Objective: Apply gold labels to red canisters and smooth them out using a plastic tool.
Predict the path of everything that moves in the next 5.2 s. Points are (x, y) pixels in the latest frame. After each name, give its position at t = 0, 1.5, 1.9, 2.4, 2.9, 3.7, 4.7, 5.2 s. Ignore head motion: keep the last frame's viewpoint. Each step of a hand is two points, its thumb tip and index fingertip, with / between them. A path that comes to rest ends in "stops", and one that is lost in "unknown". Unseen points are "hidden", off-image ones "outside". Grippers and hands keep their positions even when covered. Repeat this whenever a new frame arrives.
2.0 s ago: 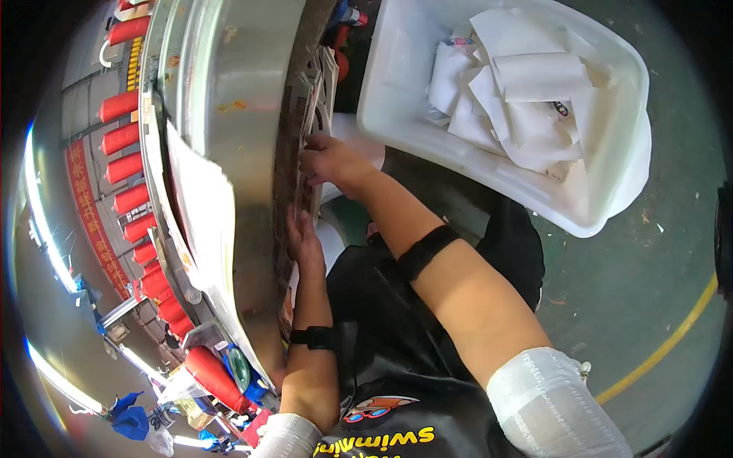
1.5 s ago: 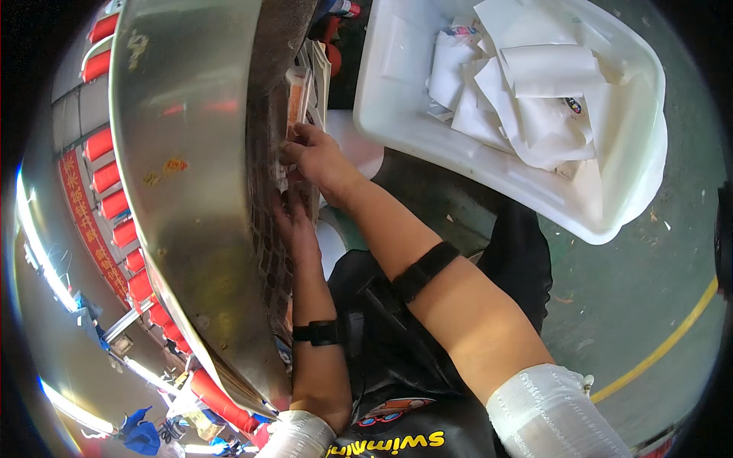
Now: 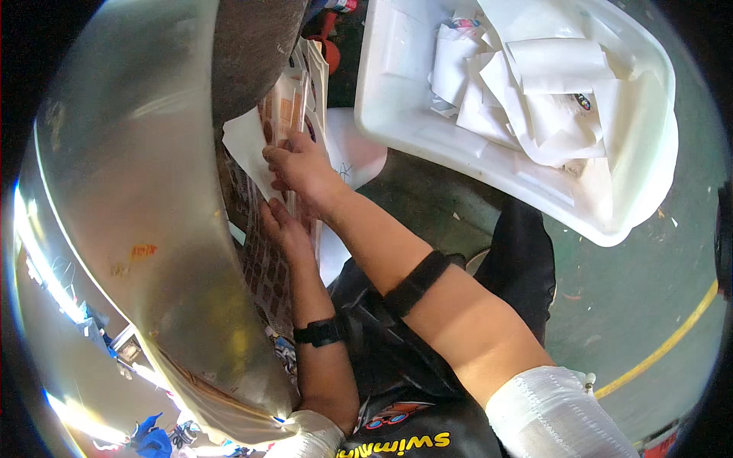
stack of gold decal sheets: (263, 258) (264, 259) (265, 268) (296, 253) (331, 186) (318, 195) (305, 203) (302, 194)
left hand: (274, 199)/(269, 194) (278, 201)/(276, 188) (278, 213)/(272, 198) (300, 214)/(290, 199) (352, 252)/(342, 227) (334, 237)/(306, 224) (280, 238)/(277, 232) (287, 238)/(297, 236)
right hand: (261, 150)/(272, 145) (232, 179)/(250, 134) (218, 210)/(236, 160) (271, 202)/(294, 153) (366, 192)/(363, 190) (338, 255)/(321, 227) (322, 114)/(320, 101) (332, 152)/(339, 133)

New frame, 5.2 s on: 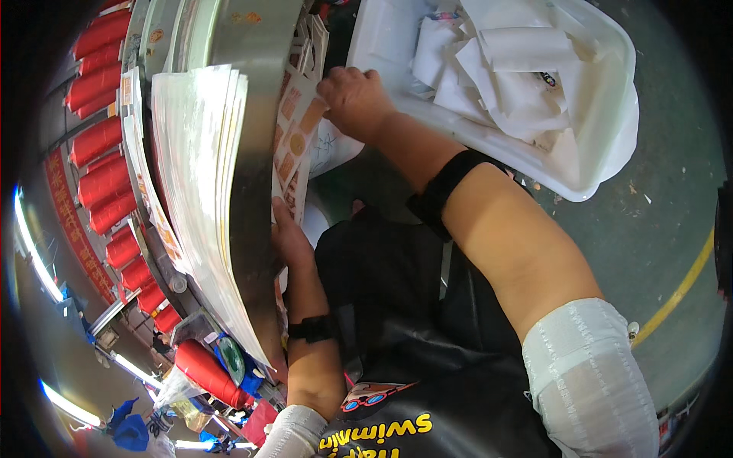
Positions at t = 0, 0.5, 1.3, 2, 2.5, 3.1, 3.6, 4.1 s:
stack of gold decal sheets: (291, 155) (306, 149) (360, 153) (438, 216) (517, 298) (521, 283) (480, 340) (504, 340)
left hand: (273, 197)/(282, 202) (276, 199)/(277, 200) (353, 222)/(335, 196) (363, 285)/(384, 262) (308, 293)/(347, 256) (332, 297)/(347, 265) (326, 348)/(318, 330) (335, 326)/(325, 313)
right hand: (323, 115)/(330, 99) (326, 115)/(341, 118) (409, 113)/(381, 135) (587, 246)/(581, 206) (638, 364)/(662, 328) (642, 359)/(665, 332) (628, 360)/(640, 346) (611, 362)/(637, 337)

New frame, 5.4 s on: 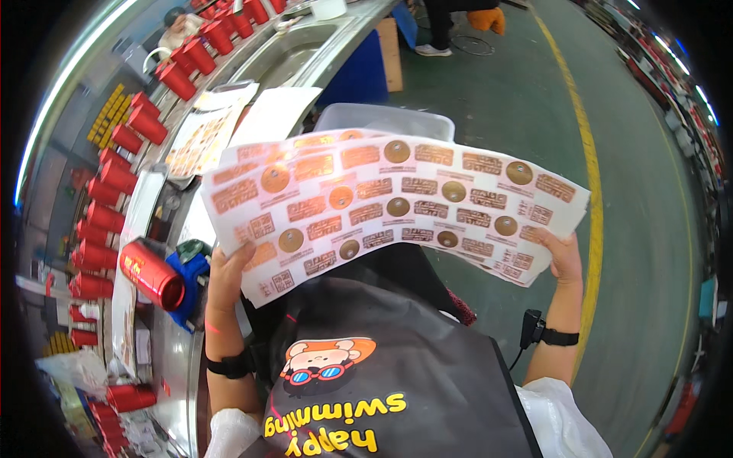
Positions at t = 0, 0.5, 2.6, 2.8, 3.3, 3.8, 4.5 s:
stack of gold decal sheets: (399, 200) (347, 201) (289, 71) (292, 74) (267, 68) stops
left hand: (247, 249)/(253, 232) (270, 259)/(273, 239) (140, 241)/(135, 242) (139, 240)/(135, 243) (133, 249)/(128, 247) (128, 296)/(124, 293) (167, 300)/(144, 298)
right hand: (537, 234)/(539, 212) (542, 220)/(541, 202) (311, 54)/(311, 51) (309, 60)/(304, 52) (309, 94)/(294, 94) (304, 97)/(296, 99) (206, 183)/(202, 180)

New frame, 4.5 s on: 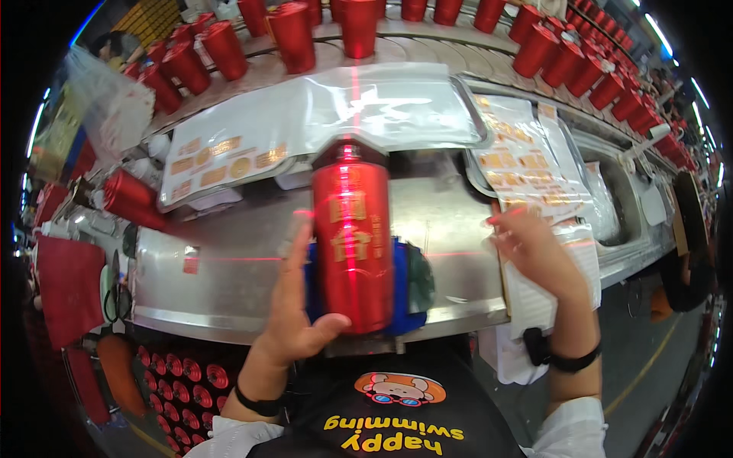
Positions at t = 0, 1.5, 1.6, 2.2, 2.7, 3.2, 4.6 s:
green plastic scraper: (419, 282) (498, 266) (497, 266) (495, 254) (493, 240) (488, 234) hidden
left hand: (348, 319)/(302, 223) (285, 173)/(276, 149) (287, 173)/(280, 148) (287, 156)/(281, 147) (274, 140)/(269, 140) (304, 153)/(295, 151) (235, 42)/(236, 50)
right hand: (501, 235)/(500, 219) (512, 247)/(500, 228) (512, 247)/(499, 228) (510, 231)/(495, 210) (507, 213)/(490, 191) (501, 208)/(485, 187) (413, 106)/(385, 71)

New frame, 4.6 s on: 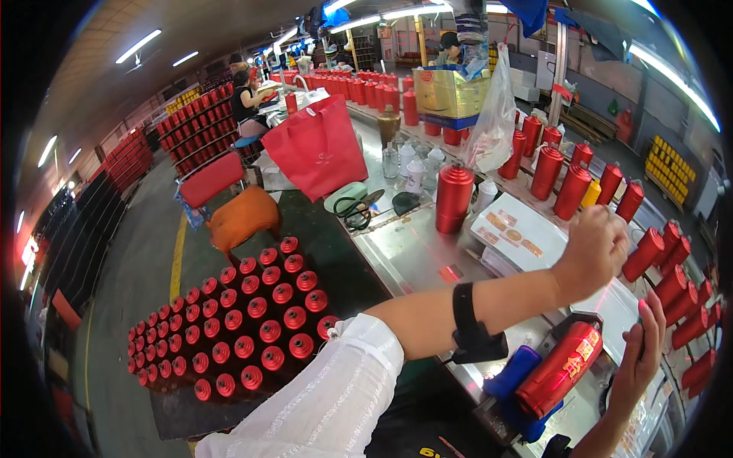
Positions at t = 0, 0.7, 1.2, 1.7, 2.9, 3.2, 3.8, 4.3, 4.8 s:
green plastic scraper: hidden (633, 349) (623, 360) (626, 373) hidden hidden (643, 394) (576, 430) (572, 427)
gold label with round emblem: hidden hidden (594, 373) (629, 329) (606, 303) (633, 328) (581, 374) (545, 388) (544, 389)
left hand: (623, 242)/(617, 242) (633, 323)/(634, 313) (609, 341)/(629, 307) (652, 270)/(643, 262) (583, 286)/(582, 274) (523, 404)/(559, 338) (567, 375)/(567, 379) (539, 371)/(529, 374) (537, 373)/(526, 372)
right hand: (639, 330)/(642, 307) (623, 339)/(636, 315) (614, 345)/(615, 333) (616, 355)/(615, 345) (626, 307)/(630, 305) (648, 324)/(653, 329) (622, 372)/(632, 382) (567, 415)/(563, 426) (565, 412)/(560, 420)

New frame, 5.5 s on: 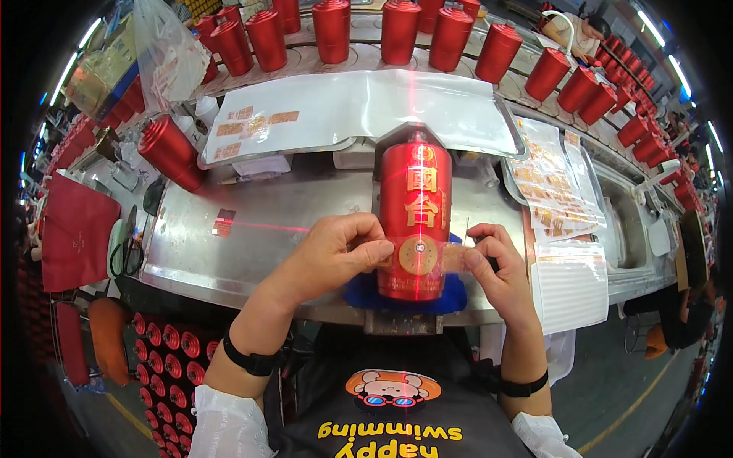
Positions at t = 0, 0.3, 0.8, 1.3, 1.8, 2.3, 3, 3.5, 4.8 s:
red canister with gold lettering: (415, 219) (415, 219) (415, 219) (415, 219) (416, 219) (415, 219) (415, 220) (423, 218) (435, 217)
left hand: (390, 250)/(378, 256) (390, 250)/(376, 254) (384, 252)/(371, 252) (411, 252)/(374, 201) (422, 244)/(378, 189) (412, 240)/(379, 192) (400, 284)/(367, 201) (412, 259)/(369, 199) (432, 251)/(390, 176)

